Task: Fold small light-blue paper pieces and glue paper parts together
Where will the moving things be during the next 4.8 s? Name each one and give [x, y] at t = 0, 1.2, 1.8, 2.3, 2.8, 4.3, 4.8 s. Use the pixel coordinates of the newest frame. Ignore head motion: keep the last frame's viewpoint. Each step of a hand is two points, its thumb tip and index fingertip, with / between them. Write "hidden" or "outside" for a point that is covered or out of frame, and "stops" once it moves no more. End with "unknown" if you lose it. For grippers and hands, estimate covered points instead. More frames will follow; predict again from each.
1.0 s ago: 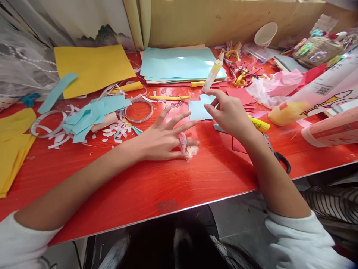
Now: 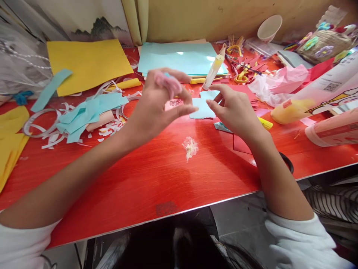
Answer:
left hand: [200, 115]/[193, 111] [157, 95]/[200, 106] [190, 132]/[202, 124] [187, 157]/[202, 123] [186, 167]/[197, 148] [185, 139]/[177, 88] [188, 138]/[183, 120]
right hand: [210, 103]/[207, 89] [208, 105]/[206, 93] [208, 106]/[205, 99] [210, 106]/[207, 99] [205, 109]/[202, 104] [209, 105]/[205, 100] [207, 89]/[223, 71]

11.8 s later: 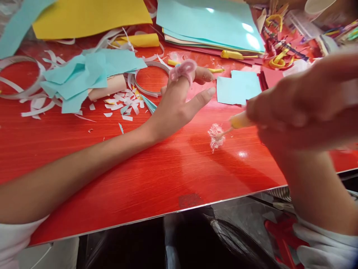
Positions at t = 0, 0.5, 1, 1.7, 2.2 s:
clear glue bottle with yellow nozzle: hidden [247, 126] [243, 128] [229, 130] [241, 134]
left hand: [212, 91]/[212, 82] [213, 88]/[212, 81] [210, 87]/[211, 80] [209, 89]/[210, 81] [206, 85]/[207, 78]

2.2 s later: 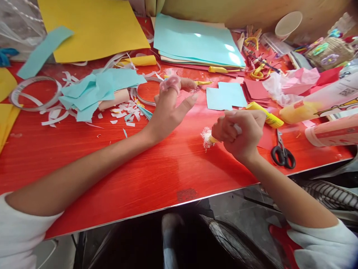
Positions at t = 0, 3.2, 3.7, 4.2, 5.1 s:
clear glue bottle with yellow nozzle: [225, 134] [219, 133] [224, 130] [229, 127] [229, 125]
left hand: [196, 97]/[196, 91] [197, 97]/[199, 93] [197, 92]/[212, 91] [198, 92]/[211, 91] [200, 91]/[209, 92]
right hand: [223, 115]/[240, 139] [247, 86]/[263, 121] unknown

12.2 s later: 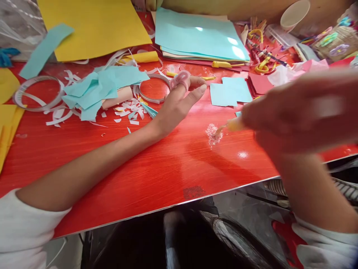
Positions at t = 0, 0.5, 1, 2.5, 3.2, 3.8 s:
clear glue bottle with yellow nozzle: [268, 118] [228, 131] [227, 126] [264, 109] [232, 124] [224, 129]
right hand: [262, 76]/[280, 118] [241, 105]/[258, 133] [223, 96]/[217, 115] [248, 82]/[272, 102] [237, 100]/[255, 121] [221, 107]/[248, 124]

